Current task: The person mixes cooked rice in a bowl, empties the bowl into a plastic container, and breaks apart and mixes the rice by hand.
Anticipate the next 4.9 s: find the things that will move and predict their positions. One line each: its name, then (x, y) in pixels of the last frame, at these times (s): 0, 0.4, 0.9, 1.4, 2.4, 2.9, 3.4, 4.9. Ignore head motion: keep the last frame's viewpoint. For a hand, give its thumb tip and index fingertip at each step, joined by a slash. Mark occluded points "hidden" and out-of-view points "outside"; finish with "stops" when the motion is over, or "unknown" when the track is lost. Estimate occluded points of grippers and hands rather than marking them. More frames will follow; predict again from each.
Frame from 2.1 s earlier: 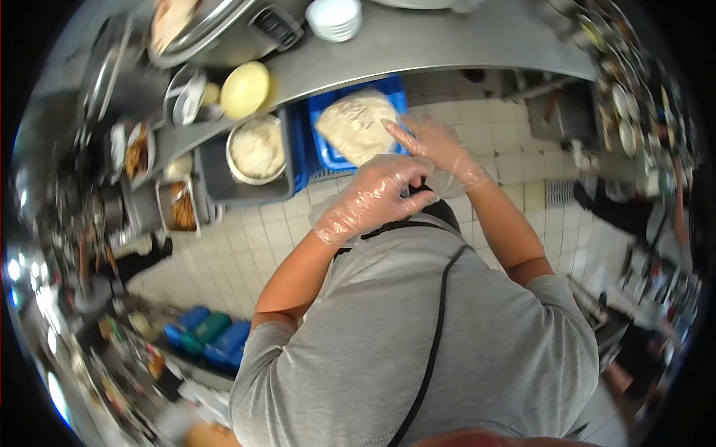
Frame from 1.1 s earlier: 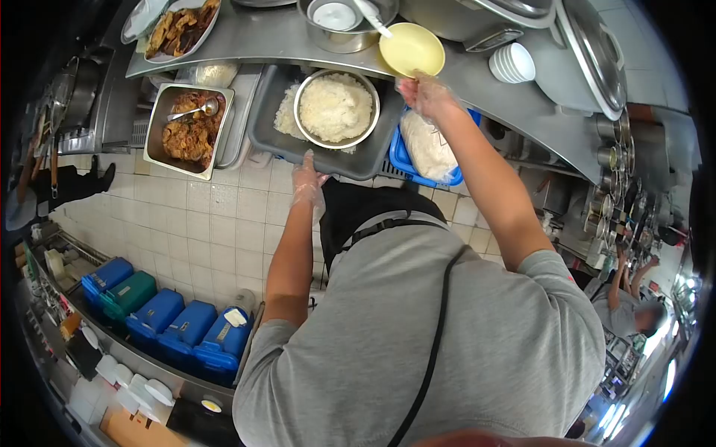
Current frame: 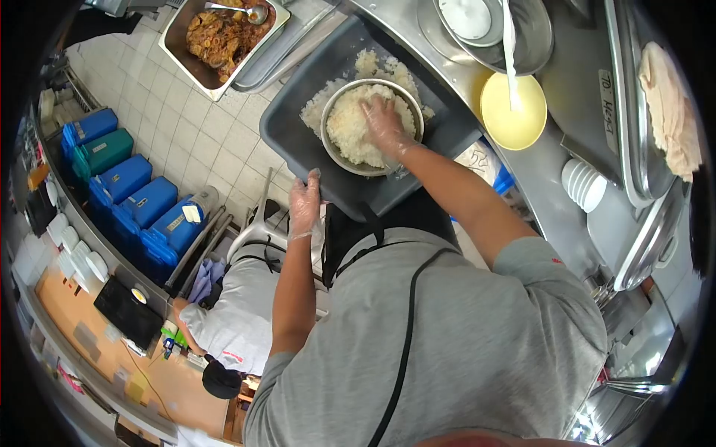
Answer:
left hand: (318, 169)/(318, 174) (314, 165)/(313, 172) (344, 117)/(357, 119) (344, 132)/(347, 136) (349, 139)/(348, 131) (347, 142)/(339, 135) (364, 145)/(338, 114) (353, 136)/(353, 131)
right hand: (369, 138)/(364, 103) (369, 131)/(373, 116) (355, 153)/(347, 123) (370, 136)/(354, 130) (379, 133)/(374, 124) (375, 138)/(369, 120) (369, 95)/(365, 88) (382, 115)/(372, 106)

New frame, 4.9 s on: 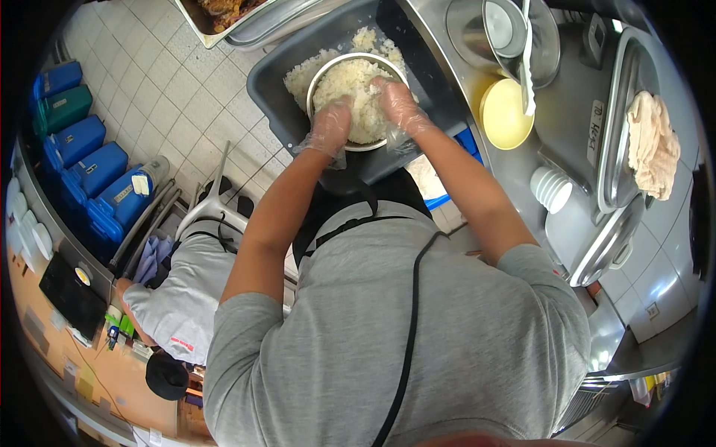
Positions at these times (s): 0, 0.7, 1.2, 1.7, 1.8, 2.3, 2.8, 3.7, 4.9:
left hand: (345, 109)/(346, 105) (340, 108)/(343, 104) (348, 112)/(344, 86) (355, 111)/(355, 86) (354, 111)/(351, 90) (349, 98)/(347, 79) (346, 101)/(346, 95) (334, 99)/(337, 85) (312, 92)/(296, 83)
right hand: (380, 95)/(371, 84) (372, 99)/(366, 91) (368, 122)/(367, 94) (381, 99)/(380, 86) (381, 101)/(382, 86) (381, 114)/(384, 106) (383, 127)/(380, 104) (410, 98)/(418, 93) (404, 107)/(398, 101)

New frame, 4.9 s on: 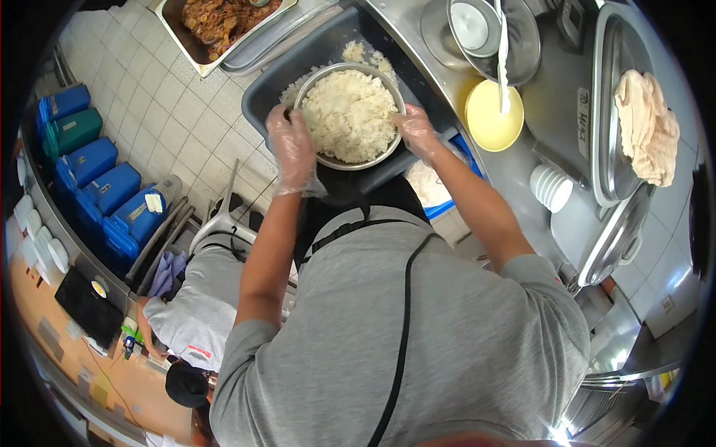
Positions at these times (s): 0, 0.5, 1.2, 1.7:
left hand: (298, 113)/(284, 104) (309, 103)/(332, 93) (308, 100)/(335, 92) (308, 106)/(332, 96)
right hand: (391, 118)/(386, 112) (407, 127)/(400, 115) (406, 132)/(398, 120) (400, 133)/(398, 128)

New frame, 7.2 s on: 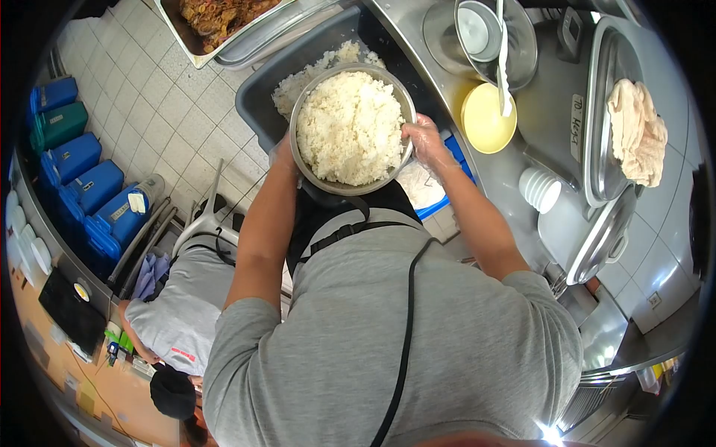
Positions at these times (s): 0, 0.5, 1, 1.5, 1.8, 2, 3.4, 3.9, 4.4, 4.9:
round metal bowl of cooked rice: (352, 129) (355, 119) (355, 109) (356, 109) (350, 118) (349, 119) (377, 76) (389, 71) stops
loose pile of cooked white rice: (289, 92) (289, 92) (289, 92) (289, 92) (289, 92) (289, 92) (307, 103) (317, 99) (320, 86) (319, 93)
right hand: (400, 131)/(396, 124) (402, 126)/(398, 116) (401, 124)/(398, 114) (403, 126)/(399, 113) (399, 130)/(394, 117) (398, 130)/(392, 118) (408, 111)/(412, 103) (417, 107)/(418, 103) (420, 106)/(425, 98) (422, 108)/(425, 103)

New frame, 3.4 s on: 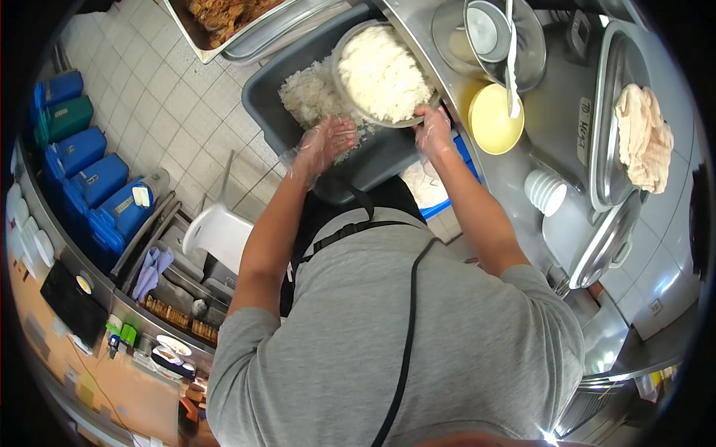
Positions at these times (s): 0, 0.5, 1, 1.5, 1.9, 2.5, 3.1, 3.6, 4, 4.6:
round metal bowl of cooked rice: (386, 74) (399, 69) (405, 70) (404, 71) (404, 70) (400, 69) (390, 71) stops
loose pile of cooked white rice: (317, 98) (326, 95) (329, 82) (328, 89) (330, 94) (323, 98) (325, 107) (328, 101) (328, 105) (336, 105)
left hand: (332, 114)/(350, 123) (353, 128)/(350, 128) (399, 92)/(404, 72) (377, 112)/(383, 97) (384, 89)/(393, 75) (362, 114)/(376, 105) (327, 133)/(331, 117) (317, 126)/(312, 125) (326, 131)/(316, 121) (349, 117)/(352, 125)
right hand: (417, 109)/(421, 101) (426, 106)/(427, 102) (429, 105)/(434, 97) (430, 107)/(434, 102) (429, 106)/(434, 98) (425, 107)/(427, 101) (404, 101)/(405, 97) (340, 150)/(339, 123) (346, 125)/(345, 124) (341, 148)/(340, 123)

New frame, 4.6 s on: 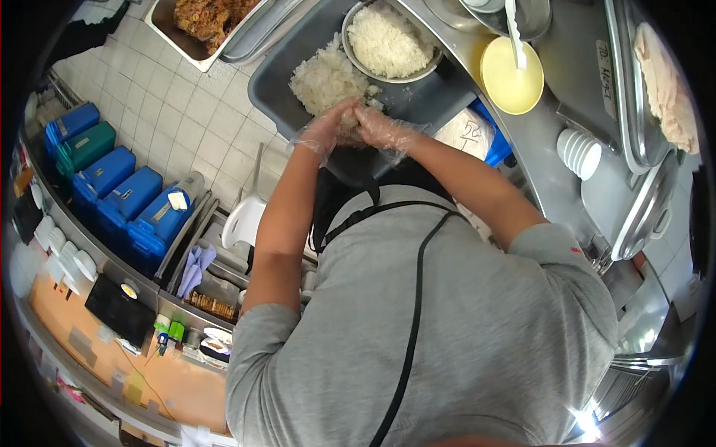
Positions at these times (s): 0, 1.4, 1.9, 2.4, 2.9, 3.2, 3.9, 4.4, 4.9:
left hand: (352, 95)/(360, 103) (351, 125)/(348, 106) (348, 125)/(345, 115) (354, 128)/(352, 126) (352, 112)/(355, 106) (363, 111)/(363, 110) (354, 127)/(349, 117) (354, 136)/(351, 125) (329, 113)/(328, 106)
right hand: (353, 128)/(347, 102) (364, 123)/(354, 116) (360, 120)/(345, 100) (351, 113)/(351, 111) (360, 121)/(353, 101) (361, 122)/(353, 117) (362, 117)/(350, 101) (356, 122)/(353, 106) (364, 111)/(357, 105)

